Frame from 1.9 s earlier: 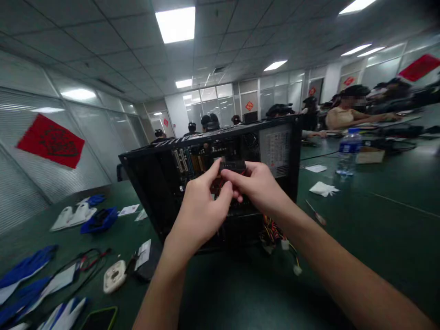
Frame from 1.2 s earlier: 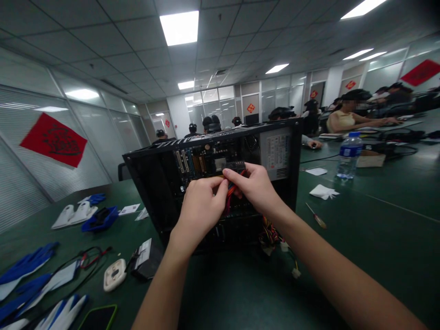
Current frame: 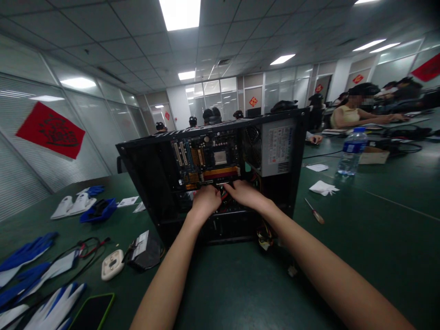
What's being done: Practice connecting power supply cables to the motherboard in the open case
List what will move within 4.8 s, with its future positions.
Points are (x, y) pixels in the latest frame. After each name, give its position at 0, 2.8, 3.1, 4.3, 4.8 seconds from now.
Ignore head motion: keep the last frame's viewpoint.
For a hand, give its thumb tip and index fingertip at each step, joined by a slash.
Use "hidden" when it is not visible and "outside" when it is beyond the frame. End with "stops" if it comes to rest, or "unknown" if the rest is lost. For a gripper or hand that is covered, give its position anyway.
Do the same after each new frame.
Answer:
left hand: (219, 192)/(217, 198) (221, 191)/(220, 198) (219, 189)/(218, 194) (217, 185)/(218, 188) (217, 186)/(217, 188)
right hand: (224, 184)/(230, 192) (223, 185)/(223, 183) (221, 184)/(223, 183) (226, 183)/(221, 184) (230, 186)/(228, 195)

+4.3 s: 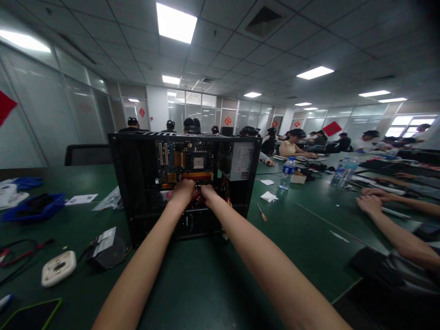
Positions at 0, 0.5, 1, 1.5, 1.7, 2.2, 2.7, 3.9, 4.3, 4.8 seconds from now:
left hand: (193, 187)/(192, 190) (192, 187)/(192, 190) (195, 188)/(193, 191) (191, 188)/(192, 191) (192, 187)/(192, 190) (193, 187)/(192, 189) (193, 187)/(194, 191) (200, 191)/(196, 197) (201, 191)/(197, 197) (206, 192)/(203, 199)
right hand: (200, 186)/(196, 187) (203, 190)/(201, 197) (205, 191)/(203, 194) (204, 192)/(202, 194) (204, 191)/(201, 194) (204, 190)/(202, 193) (203, 190)/(202, 192) (195, 203)/(192, 204) (196, 204)/(191, 206) (200, 207)/(197, 208)

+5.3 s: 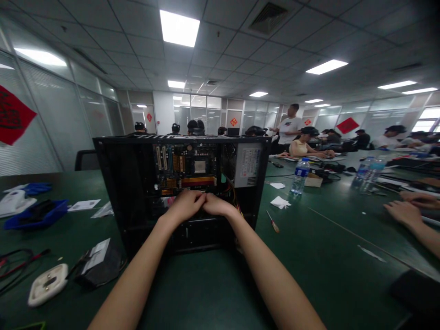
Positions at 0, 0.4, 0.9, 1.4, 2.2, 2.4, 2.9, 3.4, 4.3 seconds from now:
black motherboard power connector with multicolored wires: hidden (193, 183) (180, 173) (181, 173) (216, 178) (215, 174) (209, 173) (209, 171) (218, 169)
left hand: (205, 196)/(204, 204) (190, 177)/(188, 186) (181, 166)/(181, 164) (182, 164)/(182, 169) (216, 189)/(212, 189) (211, 184)/(208, 195) (202, 181)/(198, 191) (203, 174)/(200, 182) (211, 172)/(208, 176)
right hand: (202, 207)/(193, 208) (197, 174)/(190, 175) (199, 169)/(191, 172) (205, 171)/(197, 167) (202, 204)/(211, 212) (198, 199)/(205, 204) (204, 172)/(214, 194) (207, 170)/(210, 181) (218, 169)/(212, 165)

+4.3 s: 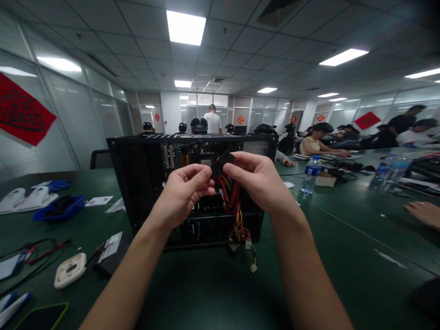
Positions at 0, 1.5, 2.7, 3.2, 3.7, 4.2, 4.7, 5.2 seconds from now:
black motherboard power connector with multicolored wires: (222, 167) (228, 165) (208, 177) (208, 187) (207, 193) (205, 197) stops
left hand: (216, 170)/(212, 174) (220, 171)/(221, 185) (204, 179)/(206, 180) (208, 184)/(208, 189) (206, 193)/(202, 203) (201, 197)/(200, 206) (200, 196)/(199, 202) (199, 195)/(197, 198)
right hand: (222, 167)/(217, 163) (218, 170)/(221, 152) (211, 177)/(205, 176) (211, 182)/(205, 182) (212, 189)/(206, 189) (209, 193)/(205, 195) stops

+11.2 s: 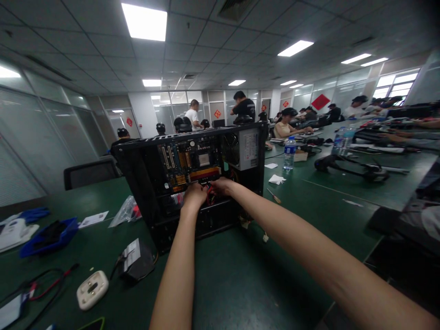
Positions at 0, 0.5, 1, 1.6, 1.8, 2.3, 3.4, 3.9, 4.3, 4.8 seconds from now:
left hand: (207, 187)/(205, 193) (204, 185)/(201, 190) (203, 186)/(202, 190) (205, 185)/(202, 191) (206, 184)/(201, 185) (210, 188)/(211, 191) (211, 199)/(212, 202) stops
right hand: (210, 183)/(210, 186) (215, 186)/(214, 190) (218, 187)/(215, 188) (218, 185)/(216, 186) (213, 179)/(214, 182) (208, 179)/(209, 186) (214, 198)/(213, 202) stops

